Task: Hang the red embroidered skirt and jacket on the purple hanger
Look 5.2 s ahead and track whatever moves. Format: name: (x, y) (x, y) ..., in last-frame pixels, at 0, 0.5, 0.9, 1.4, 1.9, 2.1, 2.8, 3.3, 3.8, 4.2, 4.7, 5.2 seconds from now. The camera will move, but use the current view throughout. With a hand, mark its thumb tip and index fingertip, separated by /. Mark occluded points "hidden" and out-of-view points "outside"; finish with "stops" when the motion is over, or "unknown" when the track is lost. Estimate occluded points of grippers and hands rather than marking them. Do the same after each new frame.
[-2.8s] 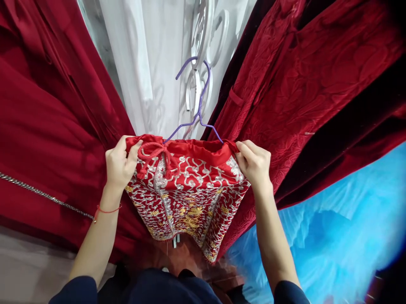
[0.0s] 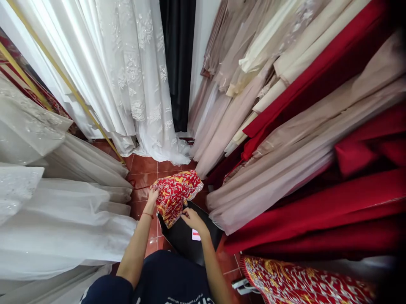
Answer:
red and gold embroidered jacket: (176, 193) (192, 192) (253, 253) outside hidden hidden hidden outside outside outside hidden hidden
left hand: (163, 184)/(164, 186) (204, 215)/(214, 208) (258, 292)/(272, 278) outside/(300, 292) outside outside outside outside outside/(382, 242) outside unknown
right hand: (183, 214)/(184, 214) (212, 203)/(216, 195) (281, 261)/(275, 263) outside unknown

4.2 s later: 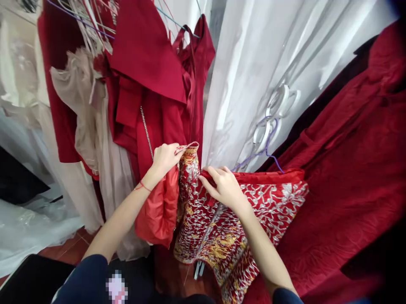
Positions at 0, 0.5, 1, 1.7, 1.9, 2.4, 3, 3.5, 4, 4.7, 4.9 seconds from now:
red and gold embroidered jacket: (168, 194) (179, 192) (182, 193) (231, 160) (234, 163) (233, 159) (227, 161) (201, 189) (212, 173) (215, 163) (209, 186)
red embroidered skirt: (238, 220) (233, 234) (250, 233) stops
left hand: (184, 149)/(177, 152) (222, 149)/(213, 147) (240, 152)/(231, 147) (243, 149)/(238, 146) (234, 150)/(231, 149) (210, 144)/(211, 143) (204, 148)/(200, 149) (250, 176)/(255, 162) (204, 179)/(193, 169) (191, 171)/(188, 161) (217, 213)/(220, 197)
right hand: (200, 176)/(201, 174) (261, 161)/(258, 163) (243, 159)/(249, 173) (247, 169)/(255, 175) (257, 163)/(263, 162) (262, 158)/(264, 161) (263, 157)/(266, 161) (269, 153)/(269, 158) (279, 154)/(277, 165) (282, 159)/(284, 172) (279, 158)/(283, 171)

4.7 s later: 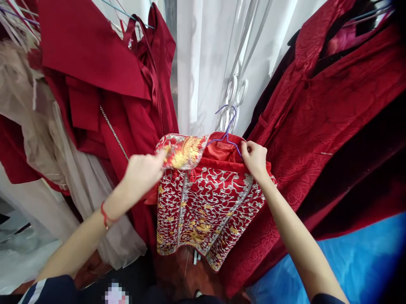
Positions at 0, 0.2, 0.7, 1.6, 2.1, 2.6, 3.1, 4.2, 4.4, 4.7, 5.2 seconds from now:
red and gold embroidered jacket: (187, 155) (184, 177) (192, 184) (188, 188) (187, 185) (189, 184) (194, 171) (208, 188) (207, 190) (240, 194) (241, 194)
left hand: (164, 166)/(161, 157) (190, 198)/(193, 184) (209, 154)/(197, 150) (204, 153)/(193, 155) (202, 152)/(192, 153) (203, 150)/(190, 152) (252, 166)/(246, 155) (253, 158)/(244, 145) (253, 161)/(244, 147) (247, 157)/(243, 145) (238, 152)/(241, 146)
right hand: (243, 142)/(246, 153) (241, 141)/(245, 152) (243, 137)/(240, 144) (247, 157)/(246, 157) (265, 160)/(264, 158) (284, 169)/(288, 172) (284, 176)/(288, 182) (278, 206)/(283, 209) (282, 215)/(291, 230) (323, 218)/(339, 235) unknown

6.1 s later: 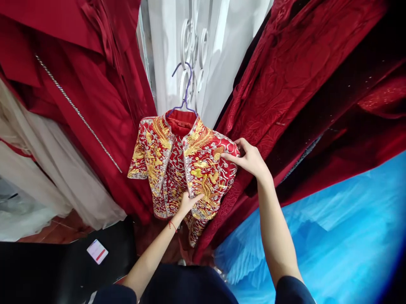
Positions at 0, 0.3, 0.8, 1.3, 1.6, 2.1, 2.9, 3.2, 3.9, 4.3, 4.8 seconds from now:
red and gold embroidered jacket: (187, 165) (187, 167) (184, 166) (184, 164) (186, 163) (185, 167) (190, 172) (188, 173) (184, 163) stops
left hand: (203, 195)/(200, 192) (202, 208)/(201, 198) (186, 193)/(188, 189) (188, 189)/(188, 185) (193, 190)/(193, 185) (201, 203)/(198, 196) (213, 223)/(217, 218) (199, 218)/(201, 214) (202, 209)/(203, 206) (198, 212)/(203, 210) (198, 216)/(199, 211)
right hand: (222, 154)/(231, 146) (221, 153)/(233, 146) (225, 169)/(229, 166) (221, 201)/(230, 205) (223, 212)/(227, 217) (212, 135)/(216, 129) (195, 122)/(197, 124) (195, 121)/(196, 123) (210, 130)/(215, 136) (211, 126)/(217, 132) (215, 125)/(221, 135)

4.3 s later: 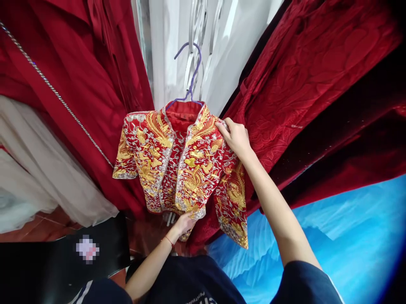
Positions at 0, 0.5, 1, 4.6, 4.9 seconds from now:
left hand: (195, 212)/(200, 209) (195, 216)/(196, 211) (197, 210)/(199, 202) (130, 170)/(134, 169) (132, 168)/(137, 168)
right hand: (216, 123)/(221, 130) (222, 122)/(226, 134) (229, 122)/(236, 133) (162, 191)/(161, 191) (149, 220)/(151, 213)

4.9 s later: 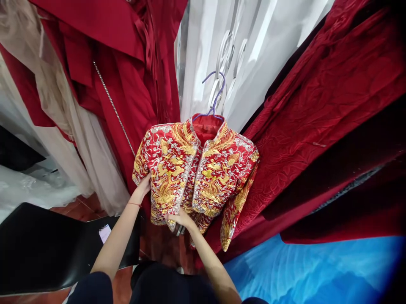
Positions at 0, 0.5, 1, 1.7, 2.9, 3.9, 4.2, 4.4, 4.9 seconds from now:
left hand: (154, 169)/(159, 170) (159, 160)/(157, 168) (164, 165)/(163, 164) (174, 198)/(173, 201) (185, 214)/(180, 218) (184, 218)/(178, 223) (184, 218)/(179, 222) (185, 218)/(181, 222) unknown
right hand: (163, 218)/(165, 213) (180, 197)/(185, 203) (184, 182)/(186, 180) (189, 213)/(193, 216) unknown

